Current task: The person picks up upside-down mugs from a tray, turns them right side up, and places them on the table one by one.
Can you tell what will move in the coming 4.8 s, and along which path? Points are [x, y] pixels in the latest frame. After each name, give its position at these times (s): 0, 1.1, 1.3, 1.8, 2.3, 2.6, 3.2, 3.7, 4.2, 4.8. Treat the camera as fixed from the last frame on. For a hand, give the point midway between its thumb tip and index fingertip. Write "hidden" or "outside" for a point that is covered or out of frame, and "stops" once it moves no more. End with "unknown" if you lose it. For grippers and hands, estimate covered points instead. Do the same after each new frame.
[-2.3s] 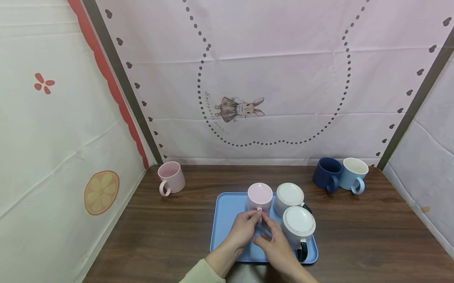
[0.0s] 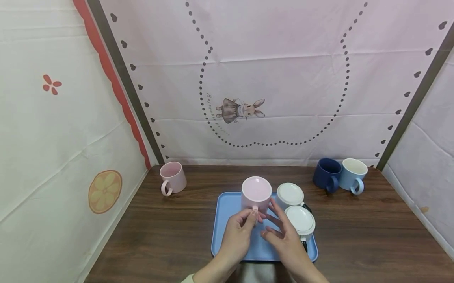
pink mug: [256, 197] [259, 199] [260, 201] [262, 208] [264, 210] stops
left hand: [251, 214] [253, 222] [255, 225] [257, 233] [261, 238] [261, 234] [235, 195] [244, 198] stops
right hand: [255, 211] [261, 204] [262, 203] [263, 202] stops

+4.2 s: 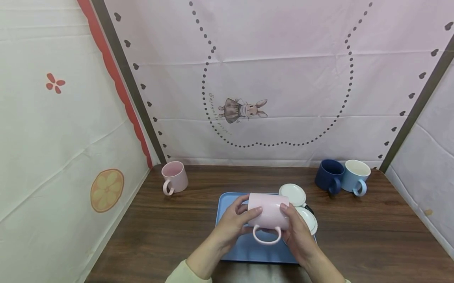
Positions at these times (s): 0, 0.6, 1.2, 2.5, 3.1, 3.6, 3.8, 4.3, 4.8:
pink mug: [269, 211] [268, 211] [264, 207] [266, 209] [257, 209] [256, 209] [256, 209] stops
right hand: [269, 200] [268, 201] [268, 200] [271, 198] [261, 203] [260, 211] [264, 213] [264, 232] [257, 241]

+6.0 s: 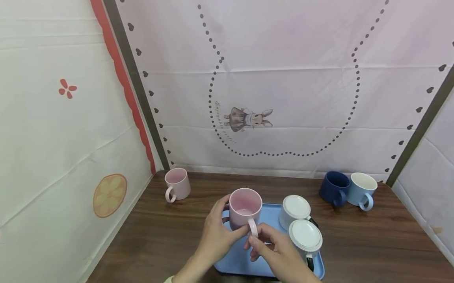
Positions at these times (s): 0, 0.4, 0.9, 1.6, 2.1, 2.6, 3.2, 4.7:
pink mug: [245, 209] [233, 203] [220, 195] [203, 188] [201, 185] stops
left hand: [234, 208] [222, 204] [206, 194] [187, 190] [181, 190] [182, 190] [183, 190] [234, 209]
right hand: [240, 236] [227, 223] [209, 211] [193, 199] [190, 196] [188, 196] [186, 197] [247, 212]

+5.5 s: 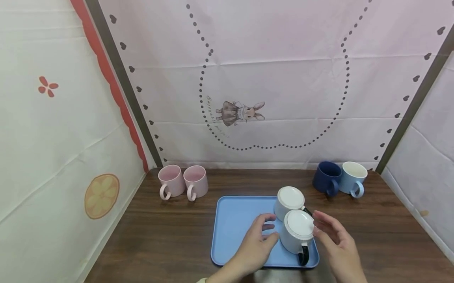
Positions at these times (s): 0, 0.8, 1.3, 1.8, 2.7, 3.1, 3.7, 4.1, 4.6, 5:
white ribbed mug with black handle: [297, 232] [298, 231] [298, 231] [297, 231] [295, 222] [284, 208] [259, 198] [252, 196] stops
left hand: [269, 221] [274, 230] [274, 230] [275, 230] [272, 222] [262, 210] [246, 201] [242, 200] stops
right hand: [304, 217] [295, 228] [292, 228] [290, 228] [286, 215] [276, 201] [251, 192] [243, 190] [246, 187] [250, 189]

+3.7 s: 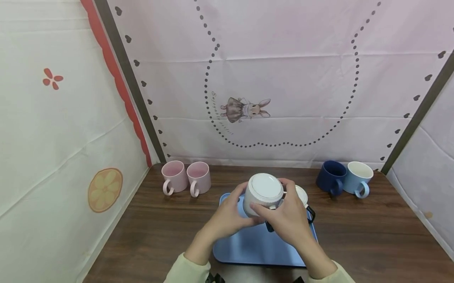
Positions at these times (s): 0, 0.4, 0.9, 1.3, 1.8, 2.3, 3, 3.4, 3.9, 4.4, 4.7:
white ribbed mug with black handle: [263, 197] [256, 195] [258, 192] [259, 195] [259, 197] [258, 196] [253, 197] [251, 197] [252, 198] [253, 201] [253, 201]
left hand: [250, 199] [246, 198] [247, 195] [247, 196] [246, 195] [245, 193] [241, 193] [240, 192] [241, 193] [245, 194] [247, 192]
right hand: [255, 190] [247, 188] [250, 185] [254, 187] [258, 193] [256, 195] [256, 203] [246, 217] [237, 225] stops

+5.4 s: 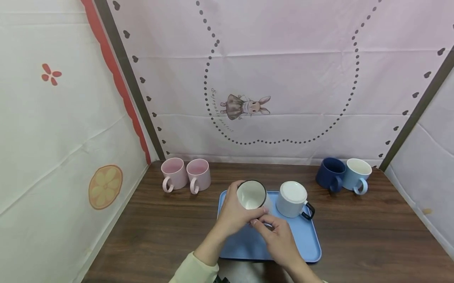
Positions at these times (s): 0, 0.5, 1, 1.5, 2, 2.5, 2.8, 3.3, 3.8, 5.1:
white ribbed mug with black handle: [254, 200] [253, 199] [251, 199] [249, 189] [245, 178] [241, 172] stops
left hand: [247, 193] [246, 192] [244, 191] [242, 181] [236, 171] [233, 166] [232, 164] [230, 164] [231, 165] [249, 180]
right hand: [242, 222] [244, 218] [240, 217] [237, 205] [232, 192] [229, 183] [228, 181] [228, 181] [228, 182] [249, 206]

